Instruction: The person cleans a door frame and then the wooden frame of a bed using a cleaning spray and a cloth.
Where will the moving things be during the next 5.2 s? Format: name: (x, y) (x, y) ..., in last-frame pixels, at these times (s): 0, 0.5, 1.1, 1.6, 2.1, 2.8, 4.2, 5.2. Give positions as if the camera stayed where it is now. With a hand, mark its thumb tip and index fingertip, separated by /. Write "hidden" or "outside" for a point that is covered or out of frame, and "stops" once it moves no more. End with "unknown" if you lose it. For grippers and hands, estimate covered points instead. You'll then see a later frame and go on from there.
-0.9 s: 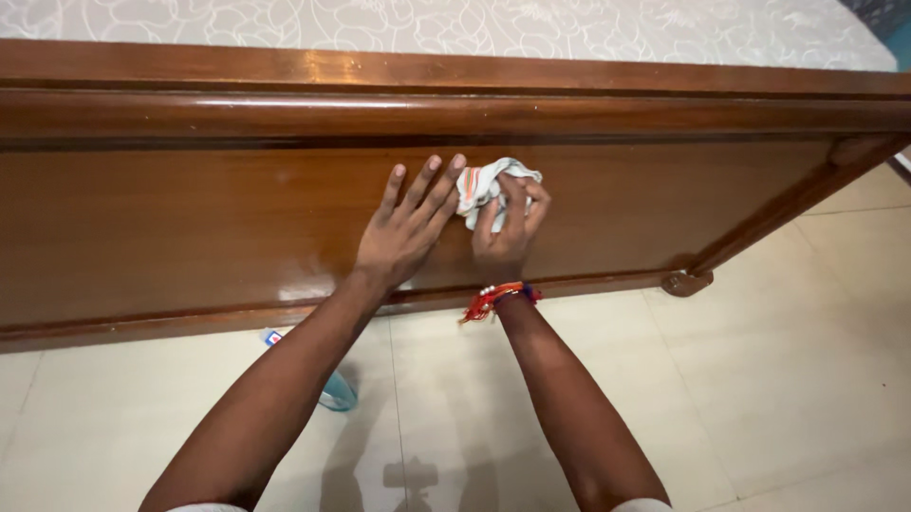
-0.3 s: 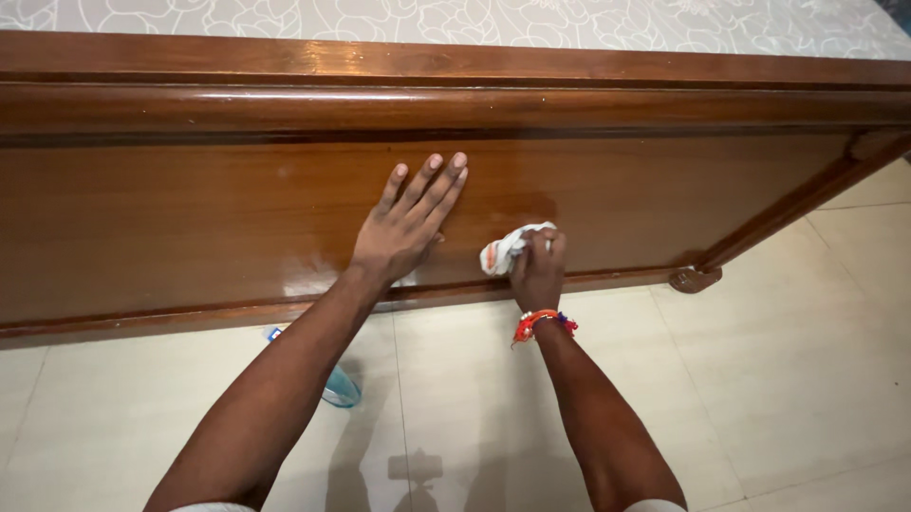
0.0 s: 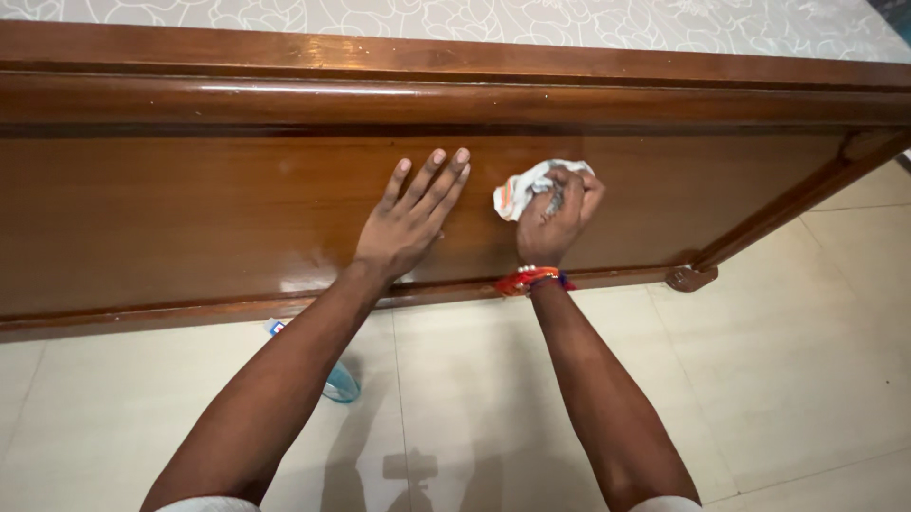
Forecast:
white cloth with orange stripes: (538, 188) (469, 242) (528, 214) (464, 255) (520, 234) (471, 265) (521, 226) (425, 227)
left hand: (438, 228)/(463, 169) (440, 223)/(465, 169) (436, 215)/(467, 175) (440, 249)/(464, 205) (437, 242)/(464, 204) (400, 224)/(437, 188) (383, 218)/(407, 176) (359, 228)/(356, 162)
right hand: (551, 195)/(554, 173) (475, 253)/(467, 237) (535, 218)/(542, 199) (474, 264)/(469, 246) (521, 238)/(532, 222) (487, 272)/(475, 254) (522, 238)/(523, 217) (441, 250)/(408, 222)

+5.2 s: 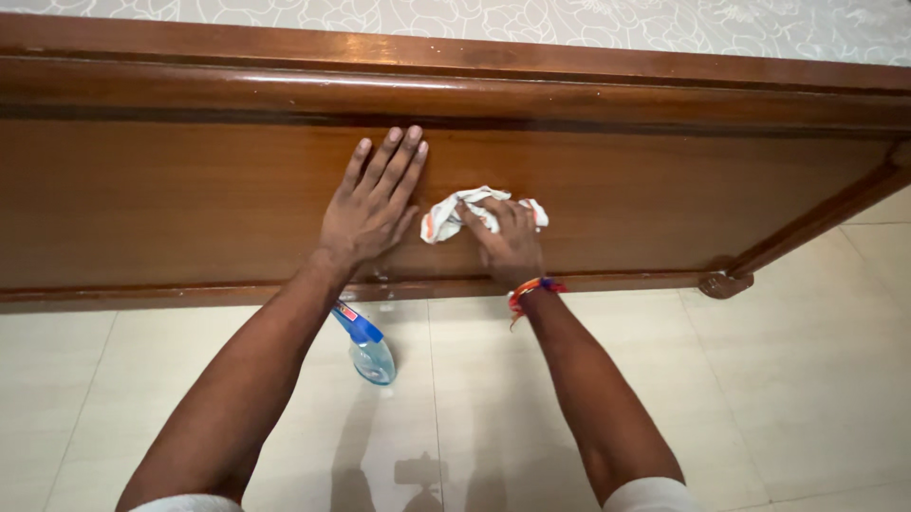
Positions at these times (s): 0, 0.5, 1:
white cloth with orange stripes: (475, 212) (530, 175) (437, 165)
left hand: (417, 209)/(422, 146) (378, 192)/(414, 151) (370, 183)/(402, 140)
right hand: (488, 235)/(461, 205) (546, 183)/(538, 159) (436, 196)/(422, 164)

